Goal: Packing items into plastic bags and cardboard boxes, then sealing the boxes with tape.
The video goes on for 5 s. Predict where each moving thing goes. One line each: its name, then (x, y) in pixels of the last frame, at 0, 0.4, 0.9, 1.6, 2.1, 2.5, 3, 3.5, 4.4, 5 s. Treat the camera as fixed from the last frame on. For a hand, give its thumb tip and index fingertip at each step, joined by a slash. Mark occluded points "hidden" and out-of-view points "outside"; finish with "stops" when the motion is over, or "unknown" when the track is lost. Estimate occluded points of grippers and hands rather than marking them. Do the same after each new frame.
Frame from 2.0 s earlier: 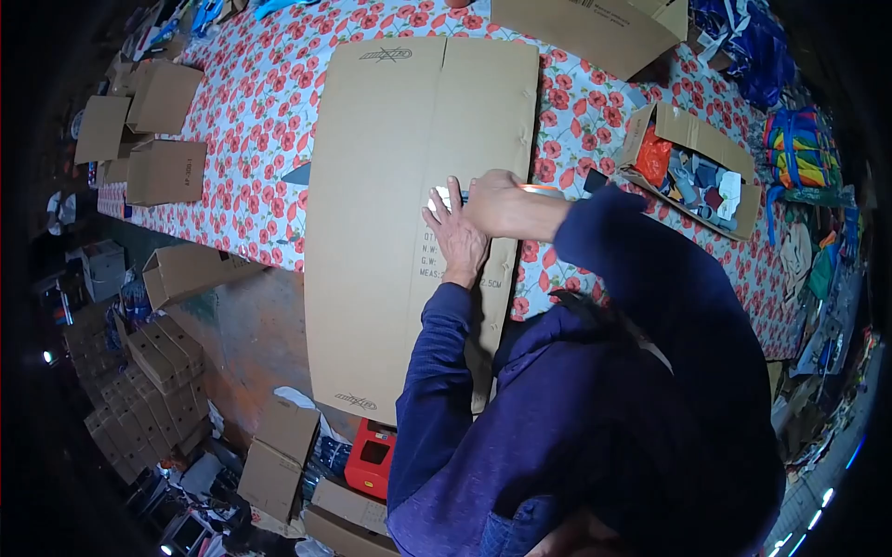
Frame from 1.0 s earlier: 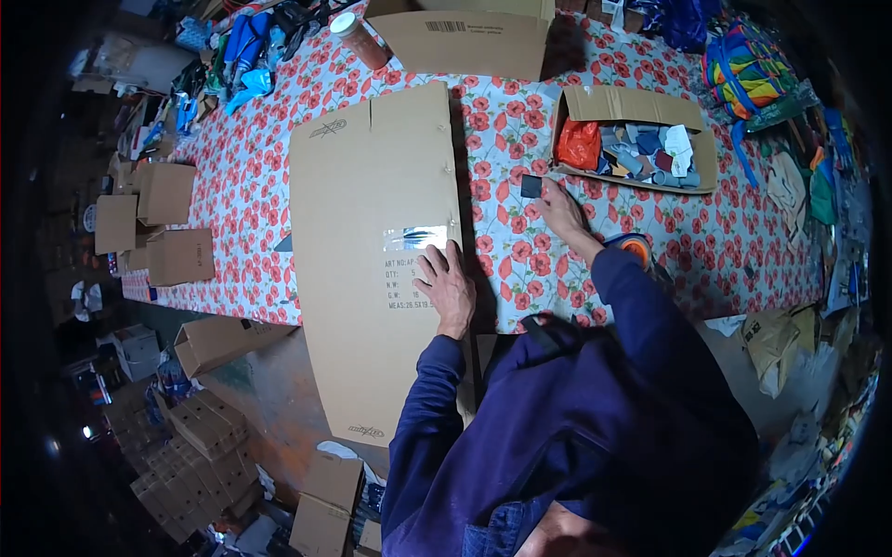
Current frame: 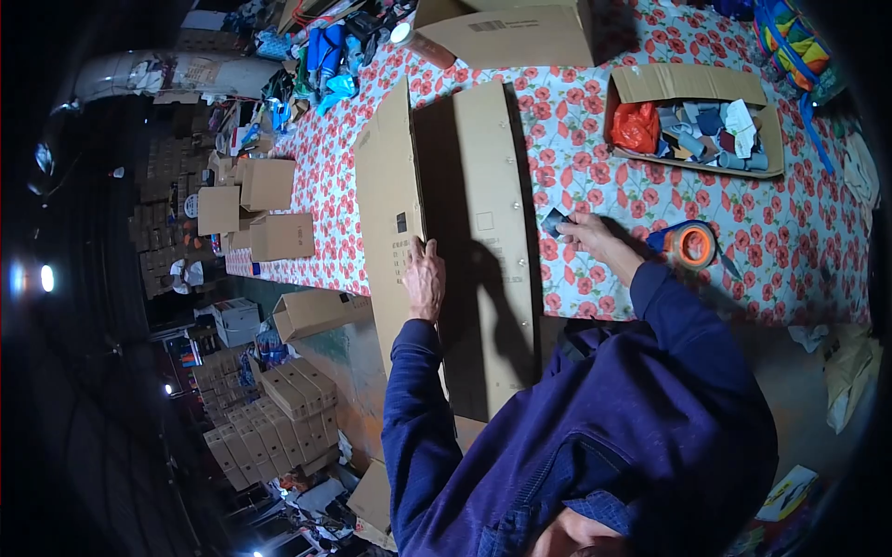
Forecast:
flattened cardboard box: (390, 237) (383, 259) (357, 271) (406, 275) (454, 243) stops
orange and blue tape dispenser: (687, 244) (687, 244) (687, 244) (687, 244) (687, 244) (687, 244) (687, 244) (687, 244) (673, 239) (645, 239)
dark square fabric swatch: (555, 221) (555, 241) (527, 245) (530, 240) (523, 238) (503, 241) (494, 220) (495, 221) (494, 221) (484, 220)
left hand: (432, 264)/(433, 240) (430, 287)/(418, 266) (379, 305)/(367, 289) (315, 331)/(306, 316) (457, 270)/(459, 259) (497, 240)/(498, 244) (488, 221)/(486, 226) (488, 223)/(485, 227) (485, 222)/(479, 225) (476, 250)/(484, 246)
right hand: (560, 227)/(559, 225) (566, 244)/(567, 238) (539, 246)/(538, 242) (540, 242)/(539, 239) (531, 243)/(531, 240) (510, 237)/(511, 238) (503, 219)/(505, 224) (504, 221)/(508, 227) (665, 230)/(662, 217) (654, 240)/(656, 218)

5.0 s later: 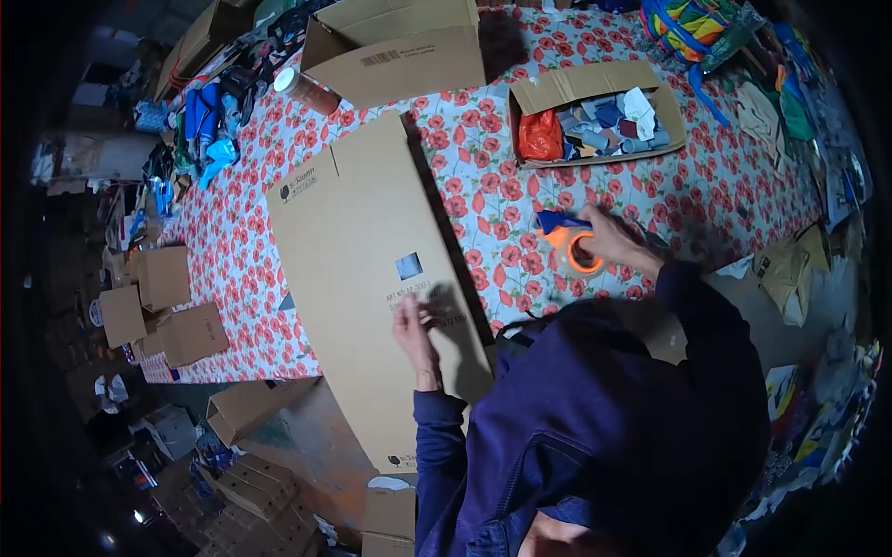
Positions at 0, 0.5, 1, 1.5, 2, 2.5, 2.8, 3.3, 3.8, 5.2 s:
orange and blue tape dispenser: (571, 241) (510, 283) (508, 293) (515, 301) (522, 306) (532, 317) (531, 317) (534, 314) (534, 303) (551, 307)
left hand: (409, 301)/(415, 295) (460, 288)/(475, 283) (444, 298)/(444, 289) (484, 313)/(475, 297) (494, 313)/(489, 295) (505, 323)/(505, 308) (500, 322)/(495, 315) (502, 325)/(493, 315) (494, 314)/(487, 309) (464, 312)/(462, 312)
right hand: (583, 240)/(579, 219) (542, 291)/(508, 269) (523, 281)/(503, 271) (531, 277)/(510, 286) (538, 283)/(508, 274) (534, 296)/(505, 290) (532, 298)/(505, 291) (536, 295)/(509, 287) (541, 286)/(517, 272) (567, 280)/(536, 280)

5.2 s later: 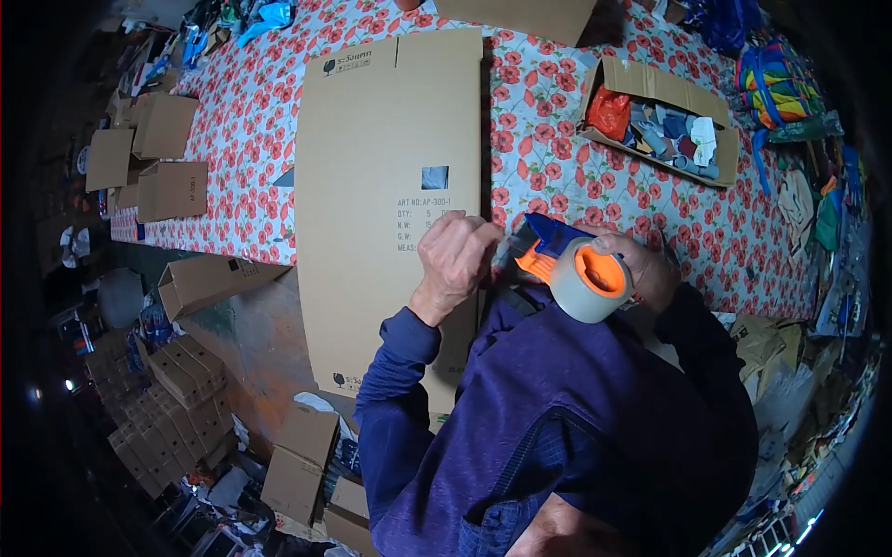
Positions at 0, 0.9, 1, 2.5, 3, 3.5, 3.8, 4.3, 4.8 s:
orange and blue tape dispenser: (574, 267) (555, 241) (552, 241) (488, 176) (491, 176) (490, 176) (488, 174) (480, 172) (485, 167)
left hand: (495, 235)/(496, 234) (496, 216)/(508, 218) (494, 217)/(504, 218) (408, 178)/(406, 176) (409, 178)/(407, 177) (415, 177)/(411, 175) (403, 178)/(391, 173) (450, 192)/(431, 173) (419, 166)/(389, 155)
right hand: (601, 247)/(567, 236) (589, 268)/(565, 244) (585, 267)/(560, 243) (518, 188)/(504, 183) (518, 189)/(507, 183) (519, 187)/(507, 182) (515, 184)/(507, 182) (497, 178)/(497, 175) (465, 193)/(467, 190)

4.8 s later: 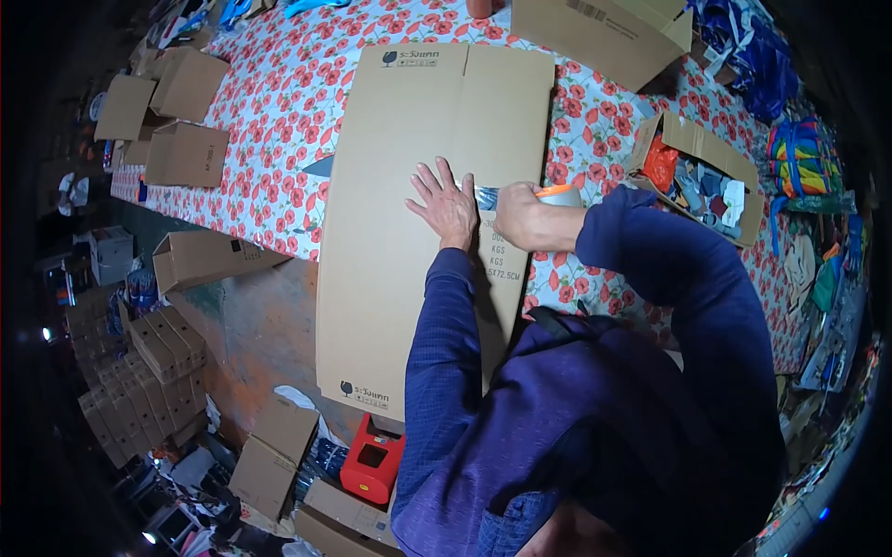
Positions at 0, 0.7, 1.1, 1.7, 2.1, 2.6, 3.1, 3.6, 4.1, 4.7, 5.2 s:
flattened cardboard box: (429, 226) (429, 226) (429, 226) (429, 226) (431, 230) (423, 262) (417, 271) (367, 358) (344, 499) (416, 523) (349, 488)
orange and blue tape dispenser: (552, 199) (629, 227) (606, 248) (620, 248) stops
left hand: (469, 180)/(439, 163) (473, 173)/(443, 155) (541, 261)/(537, 215) (455, 203)/(422, 186) (371, 358)/(346, 365) (380, 383)/(364, 398) (401, 412)/(393, 406) (419, 486)/(415, 473) outside outside/(416, 556) (339, 531)/(336, 529)
right hand: (520, 218)/(521, 216) (622, 224)/(616, 214) (615, 254)/(606, 233) (526, 219)/(537, 197) (495, 220)/(501, 180) (540, 204)/(545, 186) (517, 209)/(510, 194) (473, 327)/(448, 301) (340, 466)/(339, 463) (391, 448)/(390, 446) (386, 427)/(385, 424)

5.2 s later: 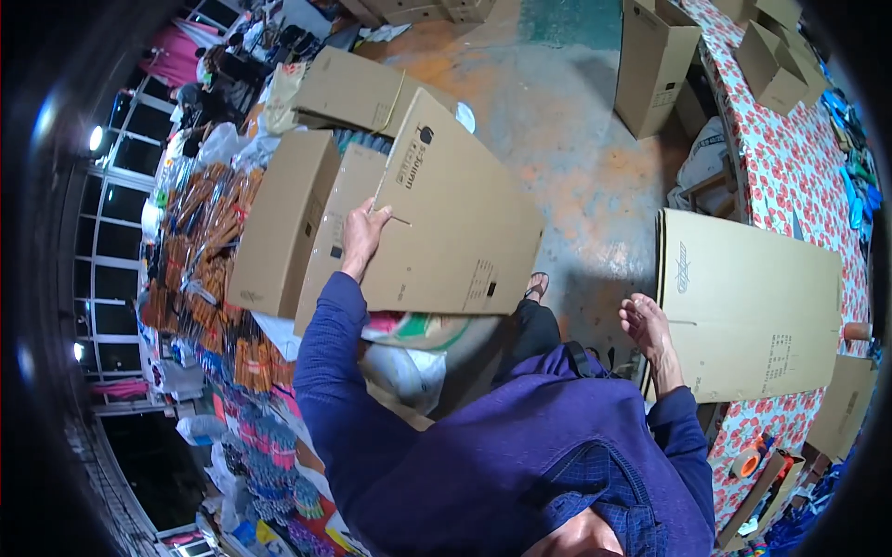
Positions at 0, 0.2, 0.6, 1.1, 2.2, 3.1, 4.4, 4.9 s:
flattened cardboard box: (453, 223) (450, 146) (432, 81) (399, 94) hidden hidden hidden hidden
stack of flattened cardboard boxes: (750, 306) (750, 306) (750, 306) (750, 306) (762, 318) (760, 306) (797, 323) (797, 323)
left hand: (388, 213)/(383, 207) (389, 150)/(381, 144) (392, 81)/(386, 77) (393, 98)/(385, 82) (676, 217)/(666, 203) (690, 271)/(686, 249) (773, 385)/(773, 379) (786, 404)/(782, 400)
right hand: (638, 300)/(636, 296) (629, 272)/(626, 269) (606, 252)/(605, 252) (599, 275)/(600, 276) (686, 382)/(686, 385) (764, 497)/(764, 495) (759, 483)/(758, 484) (769, 498)/(770, 499)

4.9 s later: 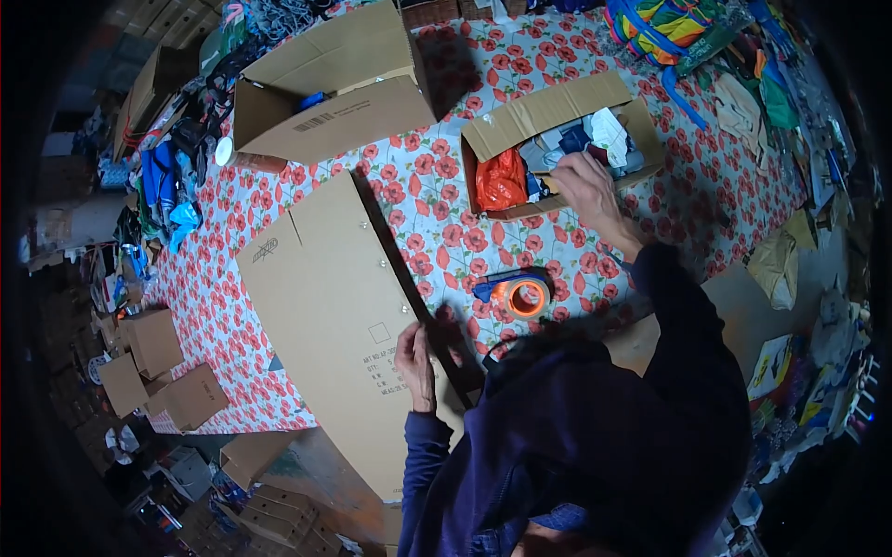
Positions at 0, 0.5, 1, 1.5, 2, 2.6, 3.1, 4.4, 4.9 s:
gray-blue fabric swatch: hidden (514, 283) (532, 150) hidden hidden hidden hidden hidden hidden
left hand: (423, 332)/(424, 325) (495, 277)/(505, 266) (457, 315)/(461, 309) (456, 301)/(459, 298) (486, 244)/(485, 238) (522, 171)/(526, 172) (500, 190)/(498, 178) (474, 196)/(475, 174) (494, 216)/(489, 195)
right hand: (558, 181)/(558, 178) (527, 269)/(523, 269) (546, 170)/(535, 161) (555, 158)/(555, 155) (551, 155)/(552, 169) (549, 161)/(552, 178) (546, 181)/(546, 167) (566, 167)/(568, 147) (542, 164)/(533, 142)

